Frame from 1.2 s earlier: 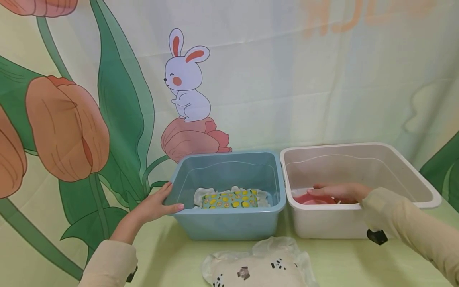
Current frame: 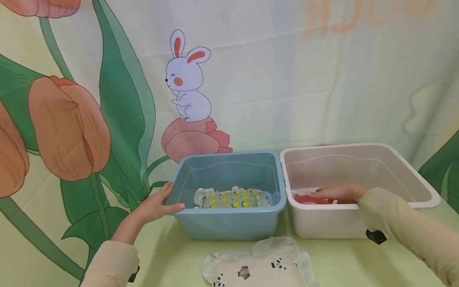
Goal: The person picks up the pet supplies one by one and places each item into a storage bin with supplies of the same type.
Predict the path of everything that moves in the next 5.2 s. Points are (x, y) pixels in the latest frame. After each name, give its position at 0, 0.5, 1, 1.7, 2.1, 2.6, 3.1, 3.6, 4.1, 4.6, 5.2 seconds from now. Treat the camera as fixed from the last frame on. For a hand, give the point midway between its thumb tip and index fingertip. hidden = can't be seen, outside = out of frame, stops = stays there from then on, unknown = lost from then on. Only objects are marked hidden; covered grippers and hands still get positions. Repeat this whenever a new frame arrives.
right hand: (299, 188) (298, 188) (299, 185) (295, 186) (295, 185) (296, 182) (296, 180) (298, 178) (298, 175) (297, 177) (296, 181)

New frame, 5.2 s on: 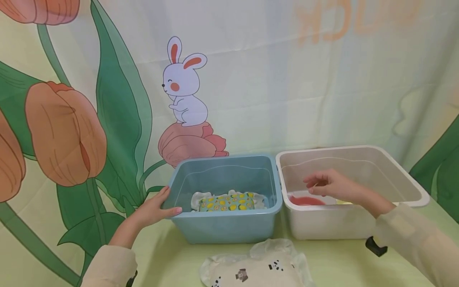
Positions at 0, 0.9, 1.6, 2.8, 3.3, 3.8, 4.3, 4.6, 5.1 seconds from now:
right hand: (291, 183) (292, 189) (288, 195) (281, 207) (279, 213) (277, 219) (274, 224) (273, 227) (271, 230)

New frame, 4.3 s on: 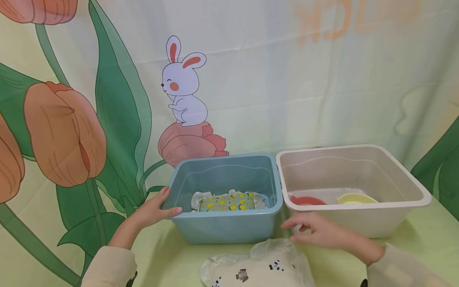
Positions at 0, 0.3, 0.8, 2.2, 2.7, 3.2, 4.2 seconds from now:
right hand: (274, 224) (273, 227) (272, 231) (263, 246) (260, 250) (258, 251) unknown

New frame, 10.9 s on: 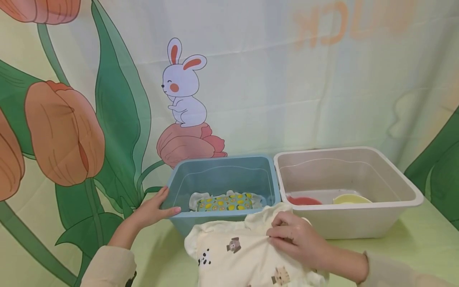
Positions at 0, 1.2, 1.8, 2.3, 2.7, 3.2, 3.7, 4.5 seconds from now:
cream ruffled pillow with animal print: (249, 254) (245, 240) (245, 232) (244, 225) (242, 220) (241, 212) (239, 205) (235, 197)
right hand: (258, 227) (257, 210) (256, 204) (254, 198) (253, 193) (252, 186) (249, 181) (246, 175)

